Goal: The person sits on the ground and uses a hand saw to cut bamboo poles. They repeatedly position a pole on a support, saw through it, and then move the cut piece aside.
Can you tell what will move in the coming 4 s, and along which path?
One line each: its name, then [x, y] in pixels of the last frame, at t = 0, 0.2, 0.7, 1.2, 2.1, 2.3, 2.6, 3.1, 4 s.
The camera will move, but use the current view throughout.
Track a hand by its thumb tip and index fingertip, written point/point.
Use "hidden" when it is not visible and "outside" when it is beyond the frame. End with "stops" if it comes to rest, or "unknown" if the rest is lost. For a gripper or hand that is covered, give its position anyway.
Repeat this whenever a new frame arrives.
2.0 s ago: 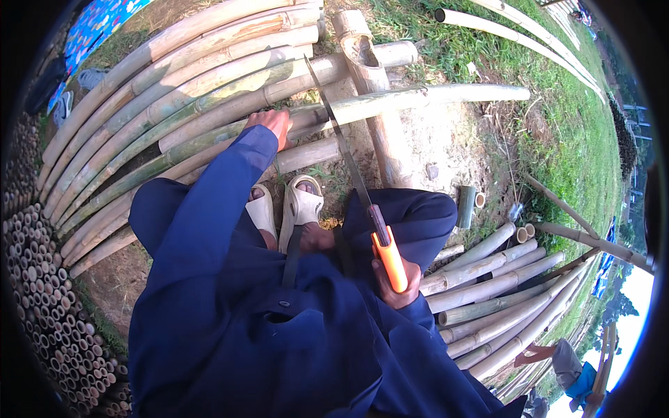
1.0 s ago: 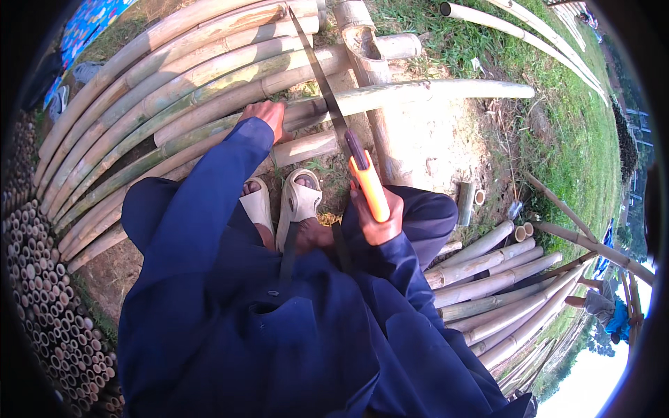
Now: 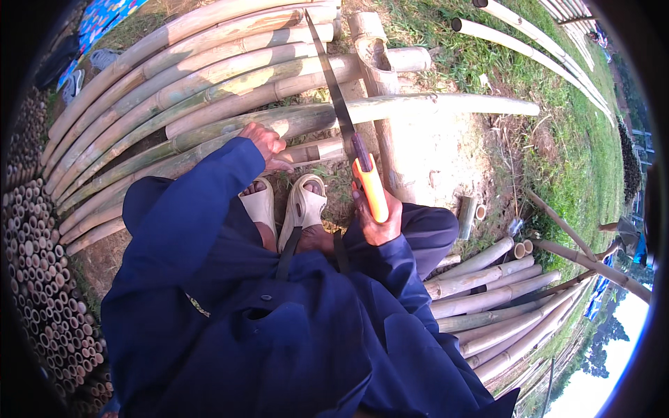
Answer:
hand saw with orange handle: [353, 137] [351, 135] [370, 208] [368, 192] [364, 182] [362, 186] [353, 155] [356, 170] [369, 203]
thin bamboo measuring stick: [298, 164] [279, 195] stops
left hand: [288, 166]/[276, 142] [295, 135]/[290, 105] [288, 139]/[281, 115] [289, 142]/[282, 118] [291, 140]/[283, 116] [288, 145]/[281, 120] [290, 142]/[282, 118] [287, 142]/[279, 121] [285, 136]/[279, 112]
right hand: [354, 193]/[355, 186] [353, 194]/[356, 188] [369, 253]/[373, 241] [369, 245]/[370, 236] [366, 240]/[368, 231] [363, 244]/[366, 230] [356, 219]/[358, 211] [356, 233]/[358, 221] [370, 255]/[372, 239]

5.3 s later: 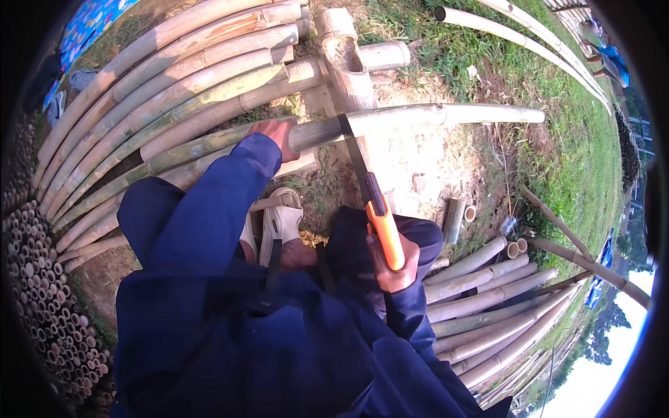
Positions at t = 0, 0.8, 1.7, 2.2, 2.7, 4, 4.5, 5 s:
hand saw with orange handle: [373, 191] [380, 199] [371, 176] [368, 189] [376, 212] [378, 227] [375, 216] [368, 173]
right hand: [370, 239]/[375, 236] [376, 248]/[379, 250] [364, 215]/[370, 220] [362, 234]/[365, 226] [378, 270]/[380, 258] [379, 288]/[381, 268] [378, 274]/[377, 264] [368, 229]/[369, 223]

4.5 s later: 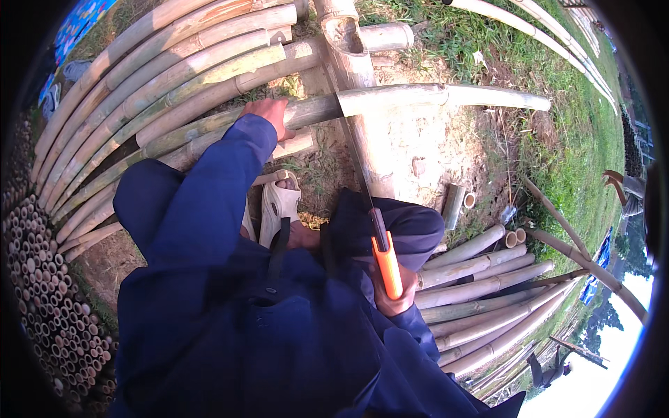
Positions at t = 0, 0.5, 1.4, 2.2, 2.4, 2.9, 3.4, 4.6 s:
hand saw with orange handle: [372, 207] [367, 163] [368, 194] [367, 192] [371, 187] [369, 184] [364, 184] [377, 223]
left hand: [290, 134]/[282, 103] [295, 134]/[286, 107] [293, 125]/[286, 98] [300, 124]/[293, 98] [299, 124]/[296, 98] [304, 135]/[299, 110] [316, 134]/[317, 101] [294, 135]/[291, 108]
right hand: [373, 266]/[373, 256] [365, 220]/[367, 214] [370, 255]/[371, 246] [368, 254]/[370, 248] [372, 246]/[373, 241] [367, 236]/[369, 230] [360, 243]/[363, 237] [378, 283]/[382, 265]

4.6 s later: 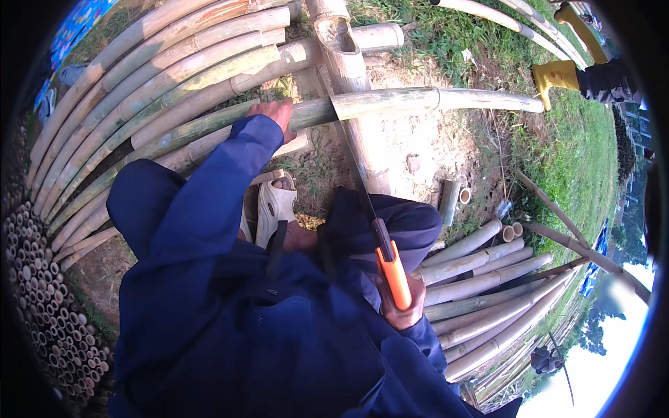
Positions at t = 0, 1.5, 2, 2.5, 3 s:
hand saw with orange handle: [375, 215] [350, 157] [365, 212] [366, 191] [365, 166]
long greenish bamboo pole: [314, 112] [313, 106] [316, 130] [311, 105] [315, 108]
left hand: [289, 134]/[285, 108] [296, 125]/[296, 97] [299, 149]/[299, 123] [294, 127]/[295, 100] [294, 127]/[296, 102]
right hand: [379, 276]/[382, 257] [344, 198]/[351, 193] [365, 269]/[370, 253] [372, 251]/[374, 236] [368, 226]/[372, 222]

